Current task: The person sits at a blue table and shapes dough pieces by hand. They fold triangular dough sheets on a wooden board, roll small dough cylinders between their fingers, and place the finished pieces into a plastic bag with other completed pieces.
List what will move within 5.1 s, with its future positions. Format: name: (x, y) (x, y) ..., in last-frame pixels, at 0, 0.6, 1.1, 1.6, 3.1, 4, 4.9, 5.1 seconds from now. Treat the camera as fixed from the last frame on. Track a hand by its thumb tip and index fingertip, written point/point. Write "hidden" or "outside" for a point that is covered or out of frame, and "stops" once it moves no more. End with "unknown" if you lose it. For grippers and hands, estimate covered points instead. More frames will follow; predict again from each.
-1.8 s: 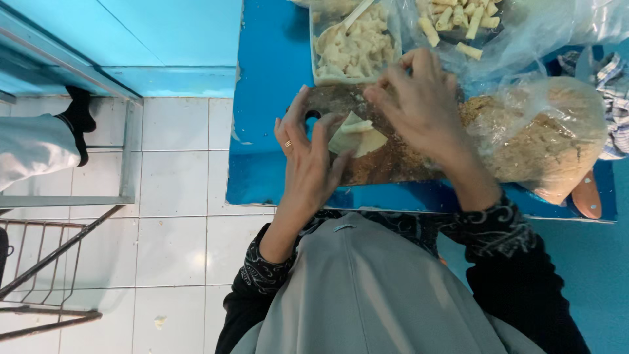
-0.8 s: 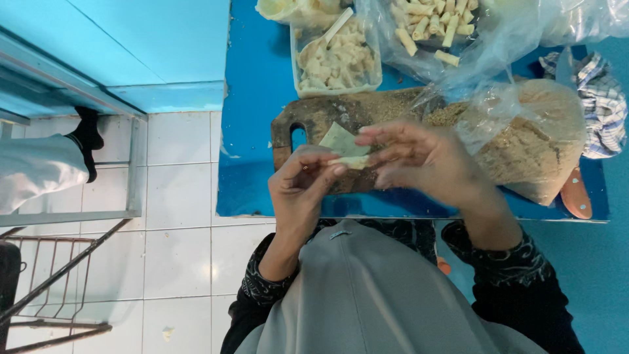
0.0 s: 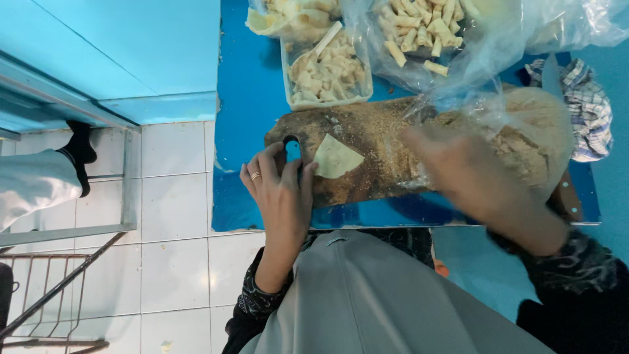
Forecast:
left hand: (313, 166)/(299, 162) (314, 170)/(312, 168) (315, 175)/(311, 167) (321, 176)/(322, 165) (327, 176)/(329, 161) (325, 178)/(327, 164) (325, 172)/(327, 154) (322, 165)/(319, 133)
right hand: (424, 149)/(412, 132) (440, 160)/(427, 127) (333, 184)/(320, 153) (355, 162)/(363, 155) (348, 188)/(342, 162) (341, 173)/(344, 163) (342, 167)/(343, 157) (338, 158)/(341, 153)

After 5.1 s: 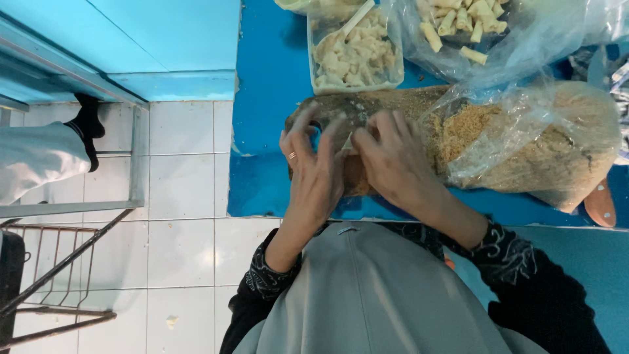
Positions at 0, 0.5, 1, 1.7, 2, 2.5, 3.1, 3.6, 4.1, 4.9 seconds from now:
triangular dough wrapper: (349, 148) (352, 128) (378, 138) hidden hidden hidden hidden hidden hidden hidden
stack of triangular dough sheets: hidden hidden outside outside outside outside (330, 65) (368, 176) (396, 137) (358, 144)
left hand: (340, 153)/(340, 120) (315, 138)/(314, 114) (322, 138)/(323, 121) (340, 151)/(337, 132) (344, 149)/(339, 133) (348, 148)/(344, 134) (296, 147)/(285, 132) (310, 156)/(303, 145) (322, 163)/(312, 150) (319, 158)/(341, 130)
right hand: (357, 147)/(361, 142) (356, 102)/(372, 87) (384, 144)/(391, 135) outside outside outside (337, 51)/(329, 36) (388, 159)/(388, 145) (396, 142)/(399, 126) (361, 168)/(366, 149)

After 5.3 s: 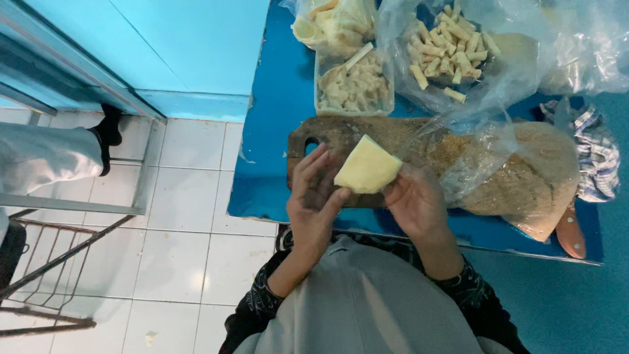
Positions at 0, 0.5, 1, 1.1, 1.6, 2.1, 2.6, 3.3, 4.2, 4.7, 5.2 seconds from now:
stack of triangular dough sheets: (367, 167) (348, 178) (344, 173) (345, 175) (344, 177) (339, 180) (284, 170) (332, 177) (290, 176) (332, 180) (340, 187)
thin triangular dough sheet: hidden hidden hidden hidden hidden (356, 186) (349, 153) stops
left hand: (344, 193)/(335, 169) (337, 188)/(342, 184) (352, 189)/(338, 176) (351, 188)/(338, 176) (347, 192)/(334, 183) (336, 186)/(320, 174) (274, 177)/(260, 159) (323, 185)/(319, 170) (283, 180)/(265, 161) (328, 193)/(317, 176) (316, 192)/(314, 181)
right hand: (406, 167)/(396, 158) (361, 187)/(365, 171) (368, 183)/(360, 174) (368, 184)/(361, 175) (367, 184)/(359, 176) (380, 179)/(368, 174) (361, 172)/(355, 154) (349, 192)/(347, 179) (358, 184)/(354, 173) (342, 203)/(347, 185) (357, 203)/(366, 183)

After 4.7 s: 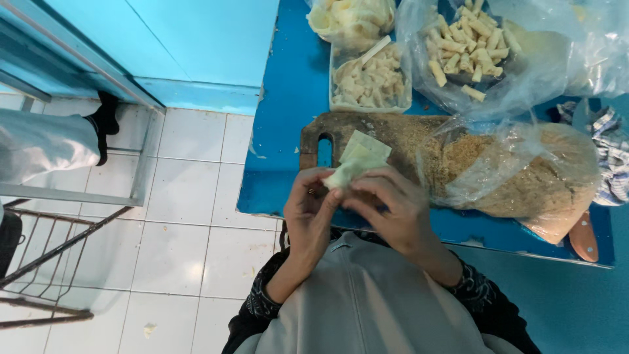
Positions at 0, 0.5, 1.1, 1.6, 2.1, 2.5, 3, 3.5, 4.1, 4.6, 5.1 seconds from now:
stack of triangular dough sheets: (343, 177) (352, 184) (349, 189) (350, 188) (350, 186) (336, 186) (284, 173) stops
thin triangular dough sheet: hidden hidden hidden hidden hidden (360, 190) (417, 159) (352, 183) (375, 197) (372, 191) (362, 200)
left hand: (338, 190)/(327, 172) (326, 188)/(324, 178) (360, 211)/(333, 180) (355, 202)/(343, 178) (340, 197)/(338, 186) (350, 201)/(329, 179) (287, 175)/(276, 153) (315, 180)/(342, 174) (355, 207)/(360, 183) (357, 212)/(348, 167) (342, 211)/(336, 163)
right hand: (352, 201)/(359, 182) (369, 201)/(379, 181) (369, 201)/(365, 187) (370, 201)/(366, 195) (375, 191)/(369, 185) (378, 185)/(375, 182) (444, 162)/(443, 155) (373, 199)/(377, 180) (376, 187)/(383, 164) (380, 189)/(390, 176) (448, 160)/(445, 155)

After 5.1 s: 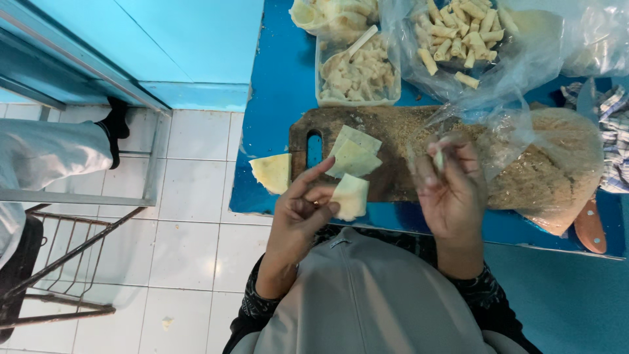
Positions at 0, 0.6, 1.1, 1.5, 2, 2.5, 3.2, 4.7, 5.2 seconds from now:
thin triangular dough sheet: (350, 197) (354, 178) (351, 169) stops
left hand: (337, 207)/(329, 159) (346, 189)/(337, 150) (342, 185)/(344, 164) (313, 180)/(320, 160) (249, 164)/(248, 149) (352, 187)/(344, 166) (374, 191)/(358, 166) (334, 187)/(326, 177) (331, 186)/(322, 177)
right hand: (444, 151)/(441, 146) (370, 186)/(370, 163) (369, 180)/(371, 167) (349, 232)/(355, 216) (305, 185)/(295, 172) (397, 101)/(377, 82) (384, 113)/(393, 96) (440, 171)/(426, 141) (377, 174)/(380, 156)

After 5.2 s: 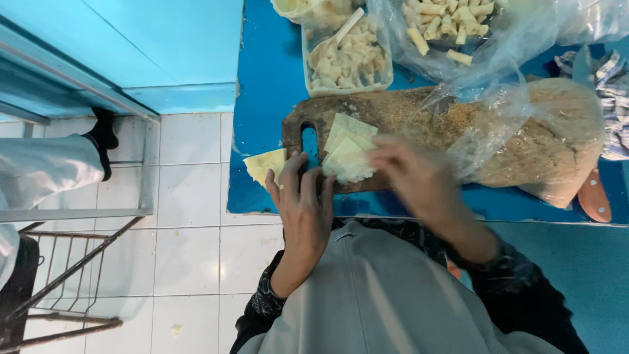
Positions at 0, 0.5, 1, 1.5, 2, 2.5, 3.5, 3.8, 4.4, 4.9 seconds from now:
thin triangular dough sheet: (348, 162) (348, 162) (347, 158) (346, 156) (345, 153) (342, 151) (341, 155) (339, 154) (340, 151) (340, 146)
left hand: (329, 178)/(319, 170) (331, 178)/(329, 172) (334, 180)/(336, 166) (334, 188)/(339, 171) (343, 172)/(337, 167) (341, 171)/(339, 164) (343, 160)/(340, 155) (342, 159)/(340, 155) (345, 162)/(340, 156) (341, 165)/(341, 145)
right hand: (375, 161)/(377, 143) (389, 173)/(379, 157) (371, 174)/(372, 164) (366, 180)/(358, 166) (357, 172)/(361, 161) (360, 166)/(355, 160) (357, 158)/(357, 152) (356, 163)/(356, 159) (356, 165)/(357, 158) (356, 153)/(362, 148)

